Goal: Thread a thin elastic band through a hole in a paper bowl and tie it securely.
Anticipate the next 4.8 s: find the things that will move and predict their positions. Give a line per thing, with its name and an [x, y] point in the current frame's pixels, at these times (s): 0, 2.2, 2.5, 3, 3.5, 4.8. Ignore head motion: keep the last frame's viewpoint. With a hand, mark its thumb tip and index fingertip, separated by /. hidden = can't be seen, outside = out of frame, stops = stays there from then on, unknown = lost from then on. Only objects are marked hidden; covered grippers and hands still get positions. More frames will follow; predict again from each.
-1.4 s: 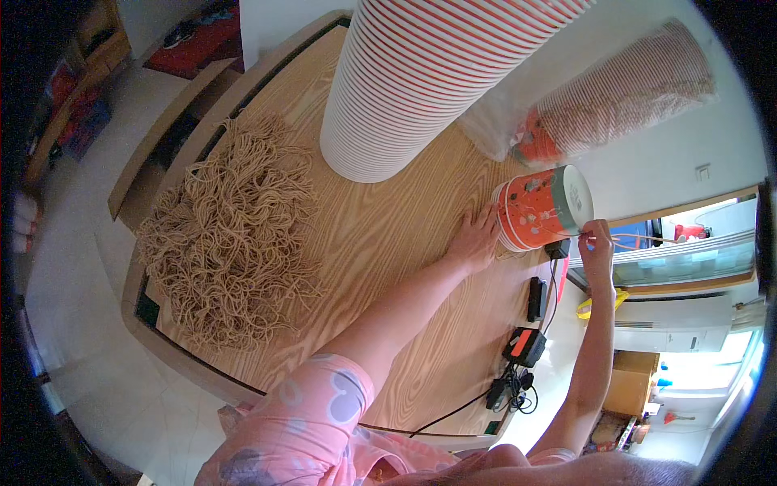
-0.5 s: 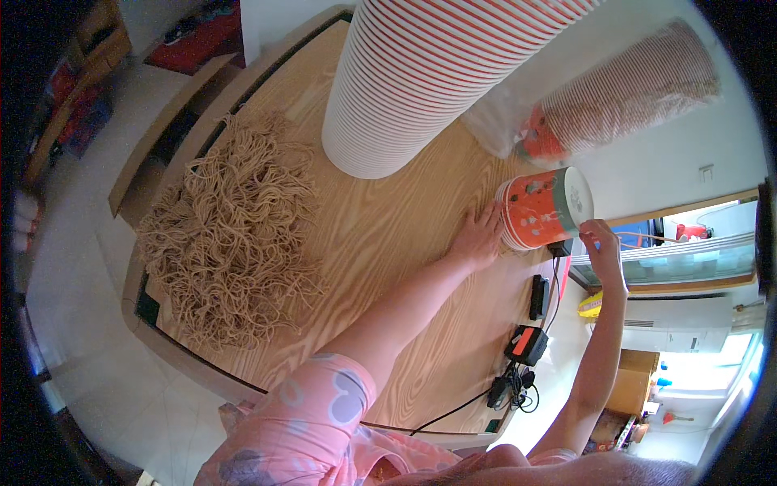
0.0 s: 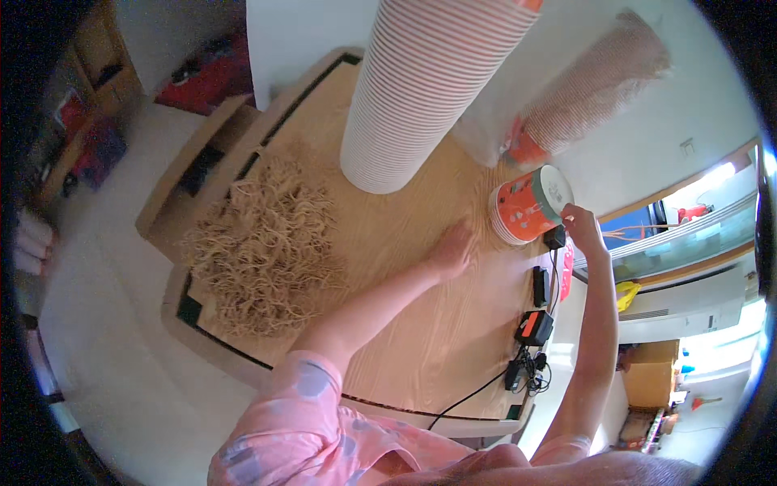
orange paper bowl with white interior: hidden [653, 98] [415, 350] [398, 375] [399, 373] [397, 349]

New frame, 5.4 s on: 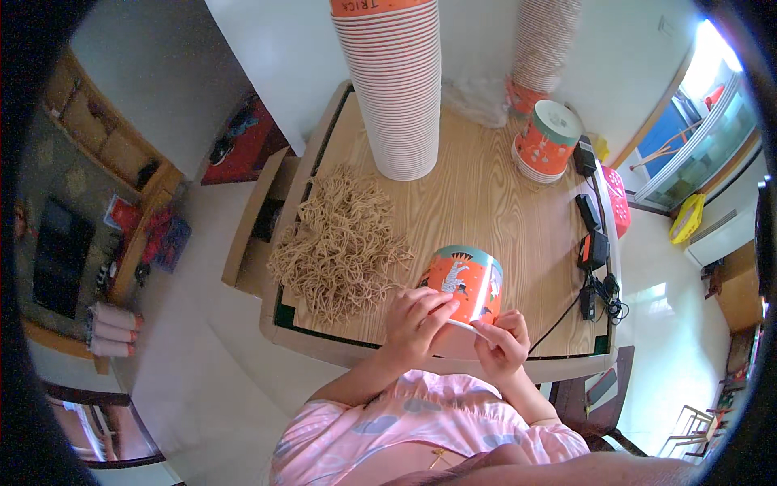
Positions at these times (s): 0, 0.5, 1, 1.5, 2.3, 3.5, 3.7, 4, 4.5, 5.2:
orange paper bowl with white interior: [463, 295] [459, 303] [454, 290] [453, 311] [460, 290] [454, 304] [452, 301] [429, 305] [405, 282] [465, 243]
left hand: [453, 327]/[455, 302] [450, 325]/[452, 301] [402, 278]/[400, 252] [427, 296]/[424, 261] [448, 325]/[439, 320] [450, 321]/[453, 313] [445, 313]/[448, 305] [390, 268]/[384, 266] [363, 242]/[355, 243] [422, 208]/[415, 206]
right hand: [480, 334]/[477, 325] [478, 333]/[474, 312] [486, 317]/[506, 288] [498, 306]/[490, 290] [493, 330]/[495, 327] [478, 332]/[475, 306] [486, 316]/[489, 290] [510, 237]/[508, 232] [507, 248]/[501, 230] [467, 372]/[453, 356]

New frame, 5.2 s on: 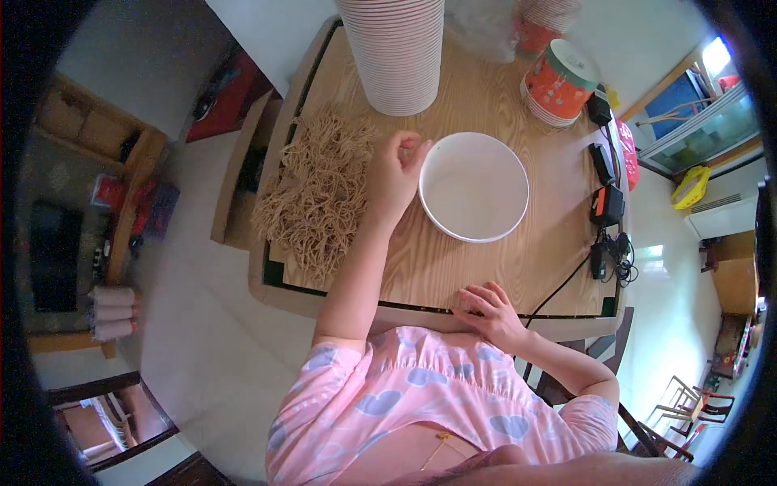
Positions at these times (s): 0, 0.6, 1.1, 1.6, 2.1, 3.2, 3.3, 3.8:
thin tan elastic band: hidden hidden hidden hidden hidden [459, 283] [467, 277] [593, 325]
left hand: [424, 146]/[415, 144] [381, 217]/[379, 214] [382, 233]/[379, 229] [385, 226]/[382, 222] [395, 216]/[396, 209] [431, 292]/[431, 283] [413, 282]/[413, 277] [359, 279]/[356, 259]
right hand: [472, 330]/[457, 313] [462, 318]/[459, 309] [478, 340]/[463, 324] [475, 327]/[470, 317] [454, 305]/[450, 297] [493, 279]/[494, 277] [526, 275]/[526, 272] [612, 326]/[602, 327]

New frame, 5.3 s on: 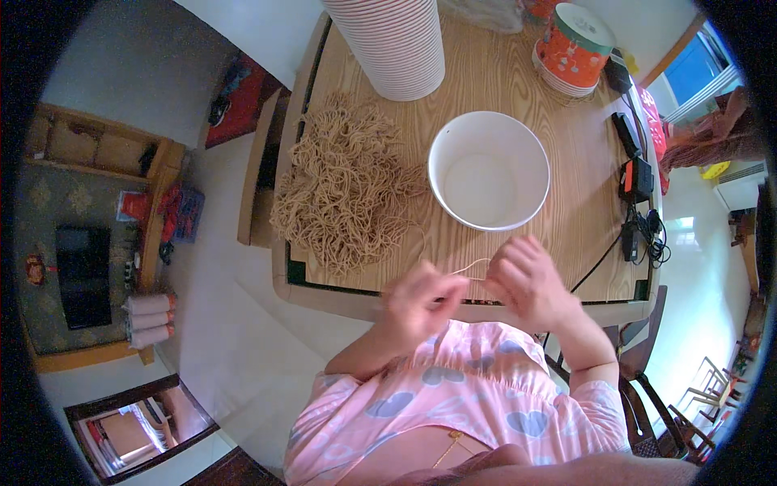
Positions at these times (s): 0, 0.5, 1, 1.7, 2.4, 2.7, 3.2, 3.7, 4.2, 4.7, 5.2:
orange paper bowl with white interior: [488, 171] [504, 229] [507, 247] [507, 247] [456, 248] [455, 249] [455, 249] [455, 248] [456, 251] [481, 286] [467, 288]
thin tan elastic band: [474, 265] [433, 235] [496, 246] [512, 227] [415, 235] [412, 236] [412, 235] [413, 238] [415, 217] [503, 225] [491, 233]
left hand: [457, 286]/[458, 279] [423, 239]/[422, 236] [499, 251]/[495, 249] [508, 233]/[505, 229] [502, 227]/[496, 229] [503, 224]/[498, 225] [504, 224]/[500, 224] [506, 224]/[503, 224] [496, 221]/[505, 205] [493, 232]/[490, 219] [495, 215]/[495, 219]
right hand: [488, 296]/[493, 276] [478, 297]/[474, 280] [516, 258]/[519, 240] [554, 207]/[556, 184] [516, 241]/[522, 218] [527, 231]/[521, 225] [524, 229]/[518, 223] [521, 227]/[517, 223] [528, 218]/[526, 220] [517, 208]/[520, 206] [494, 253]/[502, 230]

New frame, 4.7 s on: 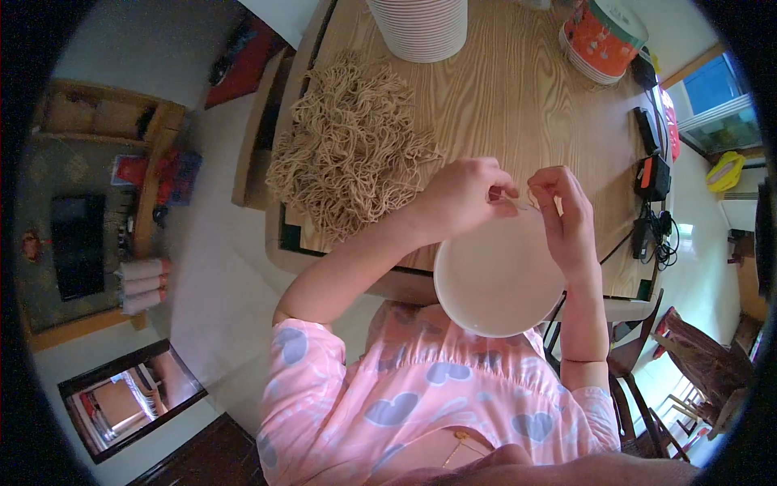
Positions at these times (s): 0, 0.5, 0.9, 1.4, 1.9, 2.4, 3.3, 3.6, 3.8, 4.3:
orange paper bowl with white interior: [500, 270] [486, 271] [478, 270] [474, 271] [478, 271] [480, 270] [467, 285] [459, 285] stops
thin tan elastic band: [522, 203] [508, 210] [502, 208] [505, 215] [507, 216] [503, 213] [514, 212] [508, 203] stops
left hand: [510, 210]/[507, 195] [514, 192]/[513, 196] [503, 188]/[507, 190] [502, 202]/[506, 203] [503, 208]/[507, 209] [499, 198]/[503, 203] [506, 219]/[506, 218] [498, 207]/[501, 213] [495, 200]/[499, 208] [496, 208]/[496, 212]
right hand: [539, 187]/[542, 185] [511, 233]/[522, 208] [505, 223]/[510, 206] [516, 210]/[524, 198] [516, 217]/[518, 209] [517, 218]/[520, 211] [518, 209]/[520, 205] [515, 202]/[517, 197] stops

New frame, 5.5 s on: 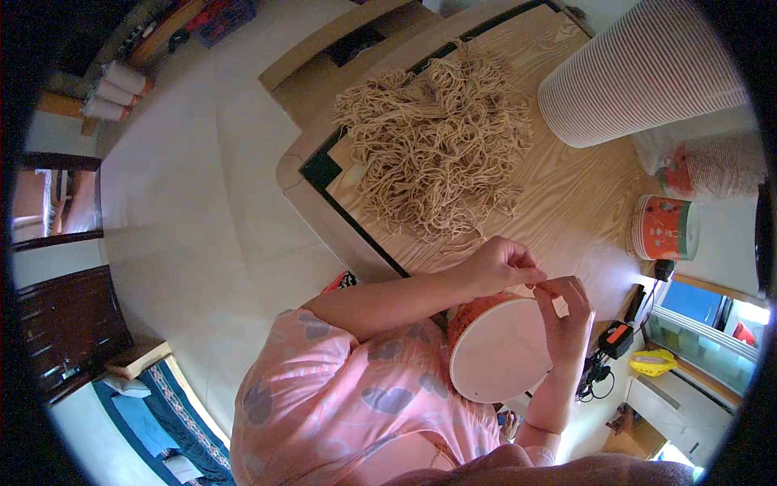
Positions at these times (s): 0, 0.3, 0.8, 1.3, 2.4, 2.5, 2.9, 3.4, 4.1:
thin tan elastic band: [534, 289] [539, 291] [540, 288] [548, 287] [547, 291] stops
right hand: [543, 293]/[546, 289] [545, 292]/[549, 291] [541, 294]/[545, 289] [552, 289]/[555, 284] [556, 288]/[560, 287] stops

